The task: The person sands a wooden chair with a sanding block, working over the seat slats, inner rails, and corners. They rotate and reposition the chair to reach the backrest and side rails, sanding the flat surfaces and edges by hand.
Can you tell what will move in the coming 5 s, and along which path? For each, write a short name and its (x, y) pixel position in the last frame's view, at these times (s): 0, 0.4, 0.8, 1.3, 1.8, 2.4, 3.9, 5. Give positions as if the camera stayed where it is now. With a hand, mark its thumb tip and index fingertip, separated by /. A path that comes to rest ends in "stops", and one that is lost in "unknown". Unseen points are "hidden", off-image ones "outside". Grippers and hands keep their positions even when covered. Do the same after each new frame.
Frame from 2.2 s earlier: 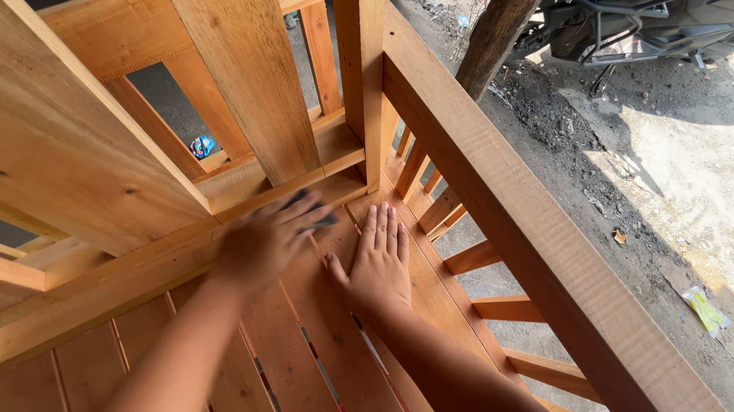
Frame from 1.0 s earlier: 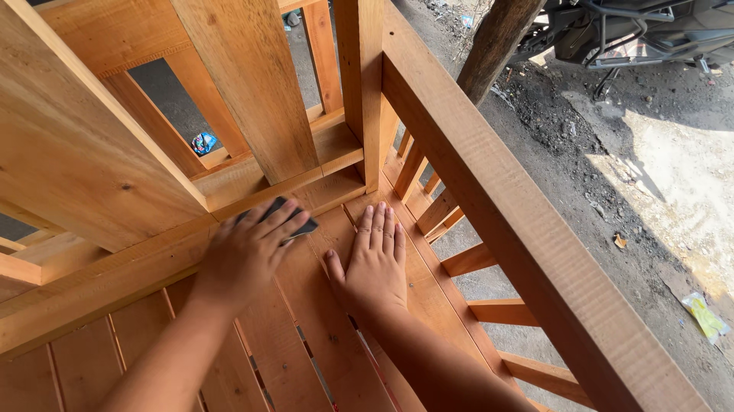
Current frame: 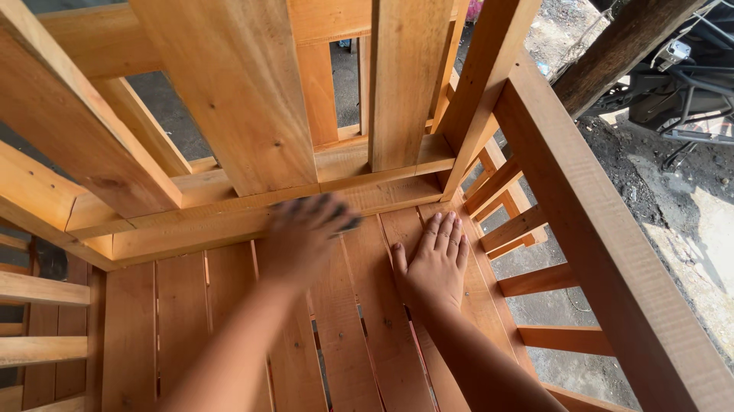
dark folded sandpaper block: (321, 214) (233, 234) (338, 212) (142, 242) (158, 239) (143, 239) (288, 228) (378, 209)
left hand: (327, 234)/(350, 212) (259, 250)/(272, 224) (345, 229)/(361, 208) (184, 241)/(181, 216) (202, 231)/(203, 215) (186, 229)/(181, 215) (284, 247)/(318, 223) (379, 235)/(390, 218)

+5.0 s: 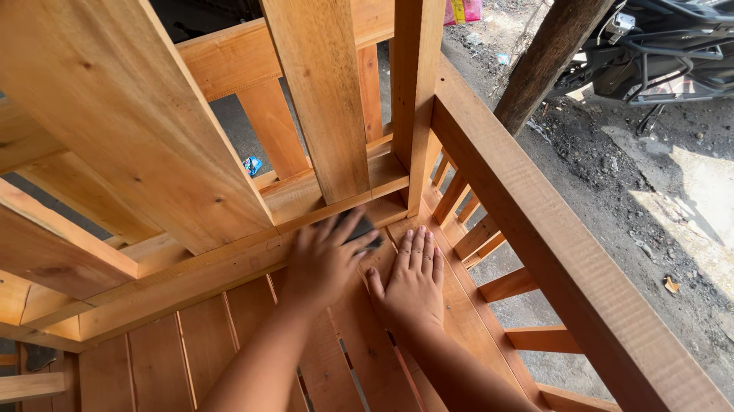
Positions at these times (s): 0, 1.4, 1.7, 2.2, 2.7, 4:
dark folded sandpaper block: (350, 231) (231, 334) (263, 322) (284, 261) (243, 258) (231, 289)
left hand: (355, 257)/(363, 238) (180, 331)/(194, 316) (233, 311)/(249, 305) (161, 354)/(142, 352) (139, 352)/(113, 352) (152, 352)/(120, 352)
right hand: (372, 267)/(415, 230) (279, 362)/(292, 287) (265, 335)/(263, 316) (315, 283)/(263, 272) (263, 280)/(235, 275) (233, 287)/(220, 260)

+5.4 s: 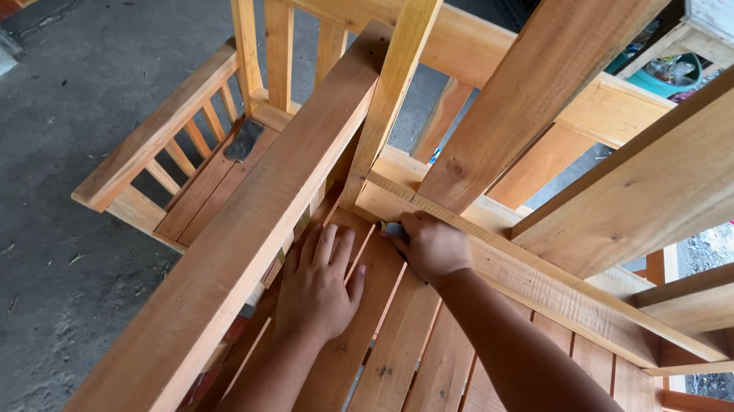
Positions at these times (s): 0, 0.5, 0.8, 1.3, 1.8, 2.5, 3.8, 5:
dark folded sandpaper block: (398, 235) (394, 230) (438, 253) (424, 243) (426, 253) (358, 211) (362, 230) (404, 256)
left hand: (359, 266)/(346, 230) (362, 267)/(346, 229) (362, 265)/(347, 228) (363, 264)/(346, 226) (363, 264)/(346, 227) (362, 266)/(337, 229) (364, 272)/(327, 226) (360, 267)/(324, 226)
right hand: (392, 238)/(406, 232) (387, 232)/(413, 227) (414, 247)/(442, 232) (404, 240)/(433, 219) (407, 244)/(430, 236) (348, 209)/(385, 201) (348, 210)/(380, 204) (390, 240)/(423, 235)

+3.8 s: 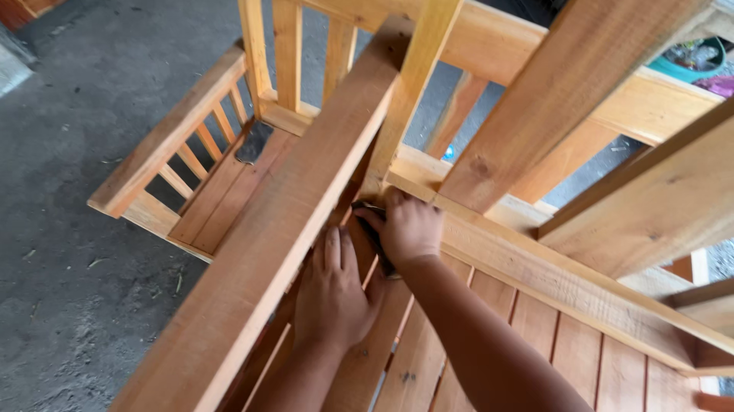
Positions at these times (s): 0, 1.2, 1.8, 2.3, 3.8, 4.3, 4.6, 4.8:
dark folded sandpaper block: (375, 231) (419, 257) (515, 318) (591, 371) (497, 299) (490, 293) (636, 368) (625, 365)
left hand: (379, 275)/(340, 228) (375, 270)/(337, 228) (373, 275)/(336, 233) (362, 274)/(327, 233) (489, 297)/(498, 288) (486, 293)/(489, 279) (622, 364)/(624, 354) (609, 360)/(614, 349)
right hand: (361, 212)/(393, 204) (404, 241)/(438, 235) (489, 286)/(519, 289) (585, 334)/(607, 342) outside outside stops

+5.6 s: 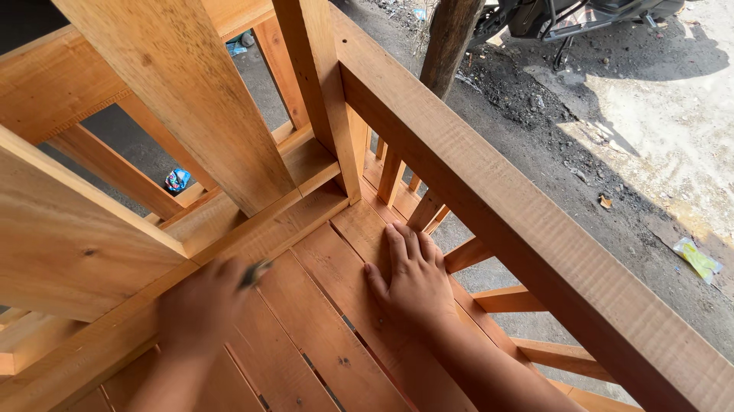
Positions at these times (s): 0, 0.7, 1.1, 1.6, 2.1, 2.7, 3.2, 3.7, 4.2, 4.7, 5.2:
dark folded sandpaper block: (249, 276) (289, 244) (277, 254) (290, 248) (338, 205) (330, 206) (326, 212) (191, 307) (295, 299) (350, 233) (348, 183)
left hand: (255, 278)/(238, 270) (291, 254)/(277, 243) (280, 260)/(264, 252) (310, 244)/(286, 238) (347, 206)/(328, 209) (351, 194)/(324, 205) (335, 215)/(312, 212) (218, 297)/(164, 293) (276, 300)/(282, 292) (327, 254)/(300, 235) (345, 190)/(308, 186)
right hand: (368, 264)/(395, 225) (369, 265)/(395, 225) (368, 264)/(395, 225) (367, 265)/(394, 225) (365, 266)/(394, 226) (365, 266)/(394, 227) (365, 265)/(394, 225) (369, 261)/(393, 223) (346, 316)/(356, 263) (364, 235)/(366, 226) (346, 178)/(355, 178)

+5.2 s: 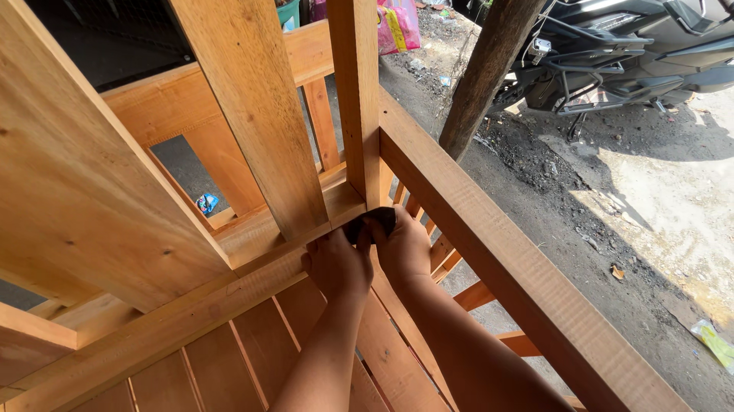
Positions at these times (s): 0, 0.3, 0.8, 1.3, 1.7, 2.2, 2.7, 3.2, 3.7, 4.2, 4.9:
dark folded sandpaper block: (369, 224) (369, 235) (197, 348) (329, 244) (127, 353) (336, 236) outside (171, 398) outside outside outside
left hand: (366, 230)/(334, 222) (367, 252)/(336, 217) (186, 362)/(197, 327) (335, 258)/(332, 258) (165, 324)/(170, 317) (336, 249)/(331, 252) outside/(119, 407) (201, 392)/(197, 361) outside outside outside/(81, 405)
right hand: (368, 219)/(376, 220) (375, 231)/(377, 232) (353, 291)/(359, 268) (346, 305)/(364, 259) (345, 305)/(364, 260) (348, 301)/(363, 259) (357, 309)/(365, 268) (386, 335)/(388, 296) (361, 329)/(385, 286) (355, 327)/(380, 283) (352, 325)/(378, 280)

